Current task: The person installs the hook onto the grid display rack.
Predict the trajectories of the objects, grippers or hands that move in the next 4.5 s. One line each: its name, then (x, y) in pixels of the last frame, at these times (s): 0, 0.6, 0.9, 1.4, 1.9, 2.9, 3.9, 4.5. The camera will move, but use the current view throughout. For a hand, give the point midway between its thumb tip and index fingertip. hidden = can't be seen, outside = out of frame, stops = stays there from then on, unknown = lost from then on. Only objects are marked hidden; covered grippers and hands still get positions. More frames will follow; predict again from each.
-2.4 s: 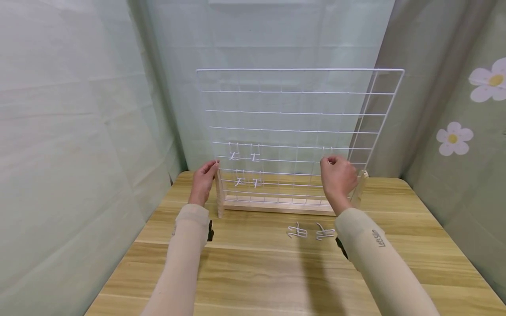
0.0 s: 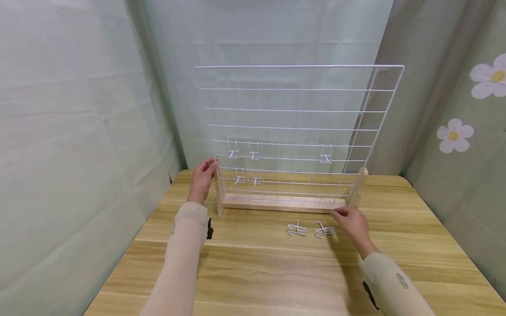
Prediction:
right hand: (325, 213) (324, 221) (323, 223) (321, 227) (315, 231) (314, 222) (317, 228) (313, 234)

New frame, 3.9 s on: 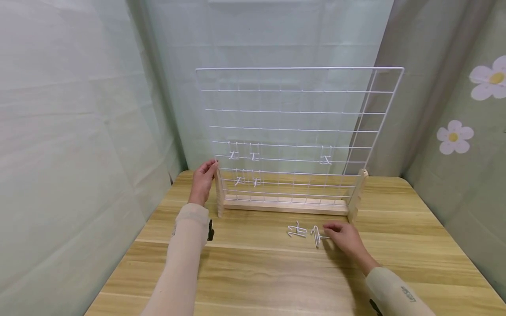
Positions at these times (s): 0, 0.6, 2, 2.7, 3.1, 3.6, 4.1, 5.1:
white wire hook: (317, 236) (317, 236) (317, 236) (318, 233) (318, 229) (318, 225) (323, 219) (342, 193)
right hand: (317, 229) (313, 235) (311, 237) (311, 237) (311, 232) (312, 227) (316, 221) (334, 197)

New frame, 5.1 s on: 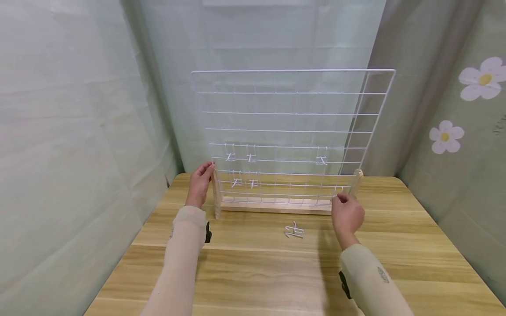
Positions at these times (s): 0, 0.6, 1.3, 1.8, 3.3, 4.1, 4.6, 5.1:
white wire hook: (338, 193) (344, 173) (345, 151) (343, 150) (339, 158) stops
right hand: (330, 197) (335, 177) (337, 155) (335, 152) (322, 186) (303, 216) (299, 224) (297, 229)

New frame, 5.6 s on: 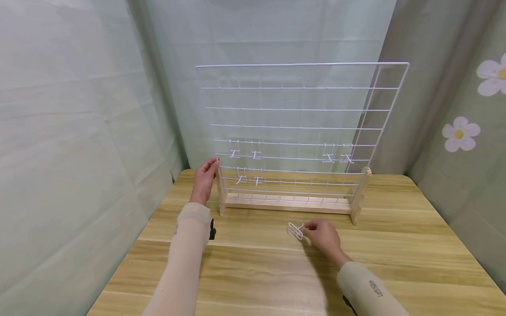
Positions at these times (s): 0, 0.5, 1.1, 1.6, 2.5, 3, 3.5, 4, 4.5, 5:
white wire hook: (296, 231) (290, 233) (290, 232) (290, 232) (289, 232) (290, 231) (293, 226) (303, 219) (316, 212) (328, 201)
right hand: (295, 231) (288, 233) (284, 232) (284, 234) (282, 235) (283, 235) (286, 229) (296, 224) (310, 215) (323, 204)

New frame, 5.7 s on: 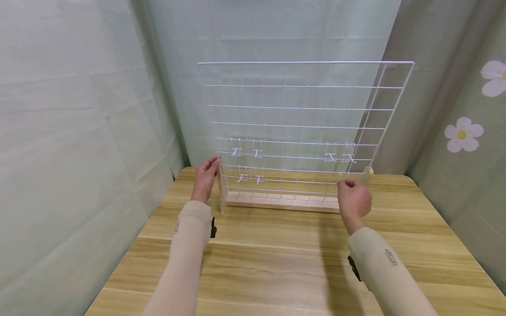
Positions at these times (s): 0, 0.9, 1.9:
right hand: (337, 183) (336, 182) (340, 197)

